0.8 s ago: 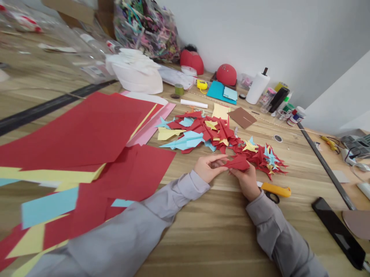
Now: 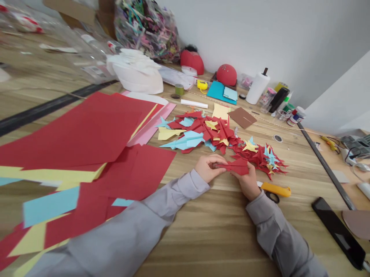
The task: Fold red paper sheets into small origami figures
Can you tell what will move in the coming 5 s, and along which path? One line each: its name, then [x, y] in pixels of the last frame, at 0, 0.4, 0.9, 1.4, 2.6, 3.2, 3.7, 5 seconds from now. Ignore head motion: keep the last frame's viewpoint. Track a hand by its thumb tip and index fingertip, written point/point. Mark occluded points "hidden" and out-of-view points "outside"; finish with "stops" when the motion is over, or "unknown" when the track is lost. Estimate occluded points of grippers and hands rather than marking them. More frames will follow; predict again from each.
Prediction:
folded red paper airplane: [237, 166] [238, 167] [239, 166] [239, 166] [236, 166] [233, 164] [235, 167] [215, 183]
left hand: [227, 170]/[228, 166] [228, 169]/[228, 169] [225, 165]/[225, 154] [229, 176]/[230, 170] [223, 163]/[220, 162] [223, 162]/[221, 156] [226, 167]/[224, 165] [207, 175]/[209, 169]
right hand: [229, 171]/[233, 167] [228, 171]/[232, 167] [232, 169]/[234, 164] [233, 170]/[235, 172] [229, 169]/[232, 168] [231, 167]/[231, 167] [229, 171]/[227, 168] [222, 183]/[222, 180]

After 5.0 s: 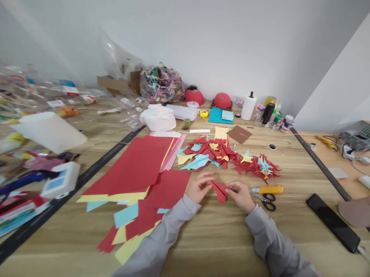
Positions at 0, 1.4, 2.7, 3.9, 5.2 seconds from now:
small red paper sheet: [173, 187] [172, 185] [222, 192] [214, 189] [221, 190]
left hand: [214, 185]/[215, 181] [181, 196]/[181, 193] [210, 199]/[215, 198] [208, 202]/[214, 199] [208, 199]/[214, 196]
right hand: [225, 190]/[226, 188] [228, 187]/[227, 187] [233, 197]/[227, 190] [229, 200]/[222, 196] [235, 199]/[228, 193]

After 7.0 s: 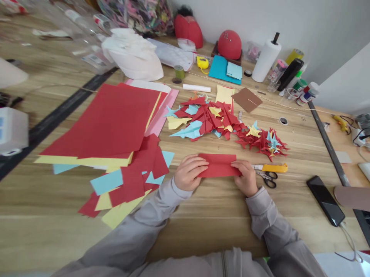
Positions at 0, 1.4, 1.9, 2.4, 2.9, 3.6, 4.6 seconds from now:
small red paper sheet: [219, 165] [223, 160] stops
left hand: [201, 172]/[209, 169] [209, 167]/[211, 159] [217, 178]/[222, 167] [222, 182]/[220, 165] stops
right hand: [239, 175]/[229, 166] [228, 172]/[225, 174] [233, 164]/[231, 168] [232, 165]/[230, 159] stops

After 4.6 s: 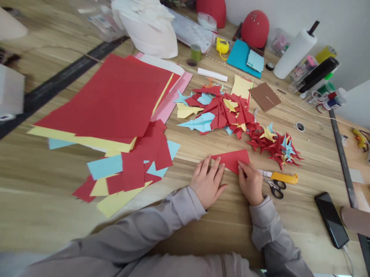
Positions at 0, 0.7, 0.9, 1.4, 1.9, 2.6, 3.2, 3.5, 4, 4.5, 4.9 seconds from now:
right hand: [241, 168]/[237, 162] [241, 168]/[236, 162] [241, 168]/[236, 162] [241, 168]/[236, 162] [241, 168]/[236, 162] [241, 168]/[236, 162] [241, 168]/[236, 162] [239, 167]/[236, 162] [238, 168]/[236, 162] [228, 174]/[227, 165] [226, 177]/[226, 165]

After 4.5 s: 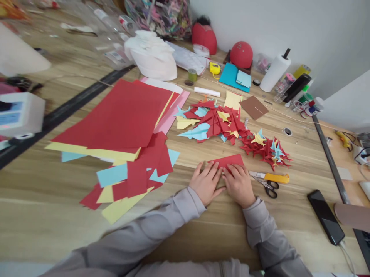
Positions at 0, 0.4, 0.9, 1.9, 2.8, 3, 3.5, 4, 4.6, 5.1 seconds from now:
small red paper sheet: [228, 163] [228, 163] [231, 163] [230, 166] [231, 168] [232, 169] [232, 172] [234, 166] stops
left hand: [225, 186]/[223, 169] [226, 189]/[223, 169] [223, 189]/[222, 170] [212, 163]/[211, 156] [220, 172]/[220, 164] [220, 172]/[221, 164] [219, 171]/[221, 164] [223, 179]/[225, 170] [225, 176]/[227, 169] [226, 171]/[229, 165]
right hand: [224, 177]/[223, 170] [222, 180]/[222, 170] [222, 179]/[223, 171] [224, 178]/[222, 172] [225, 186]/[225, 181] [228, 191]/[227, 187] [234, 200]/[230, 198] [223, 187]/[223, 177] [226, 183]/[221, 175] [224, 183]/[222, 173]

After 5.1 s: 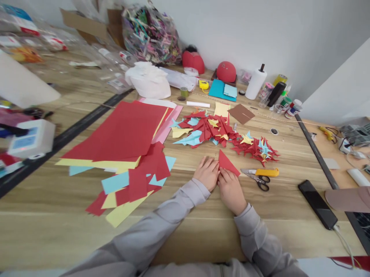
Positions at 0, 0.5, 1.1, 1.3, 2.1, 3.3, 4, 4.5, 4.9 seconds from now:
small red paper sheet: [227, 165] [227, 166] [226, 167] [226, 172] [223, 175] [227, 180] [226, 183] stops
left hand: [220, 171]/[222, 165] [220, 162]/[221, 157] [221, 157]/[220, 151] [216, 163]/[215, 153] [215, 167]/[215, 160] [222, 173]/[222, 172] [219, 163]/[216, 159] stops
right hand: [219, 182]/[216, 173] [218, 182]/[216, 172] [217, 183]/[216, 173] [222, 186]/[215, 181] [224, 182]/[230, 168] [229, 178]/[229, 177] stops

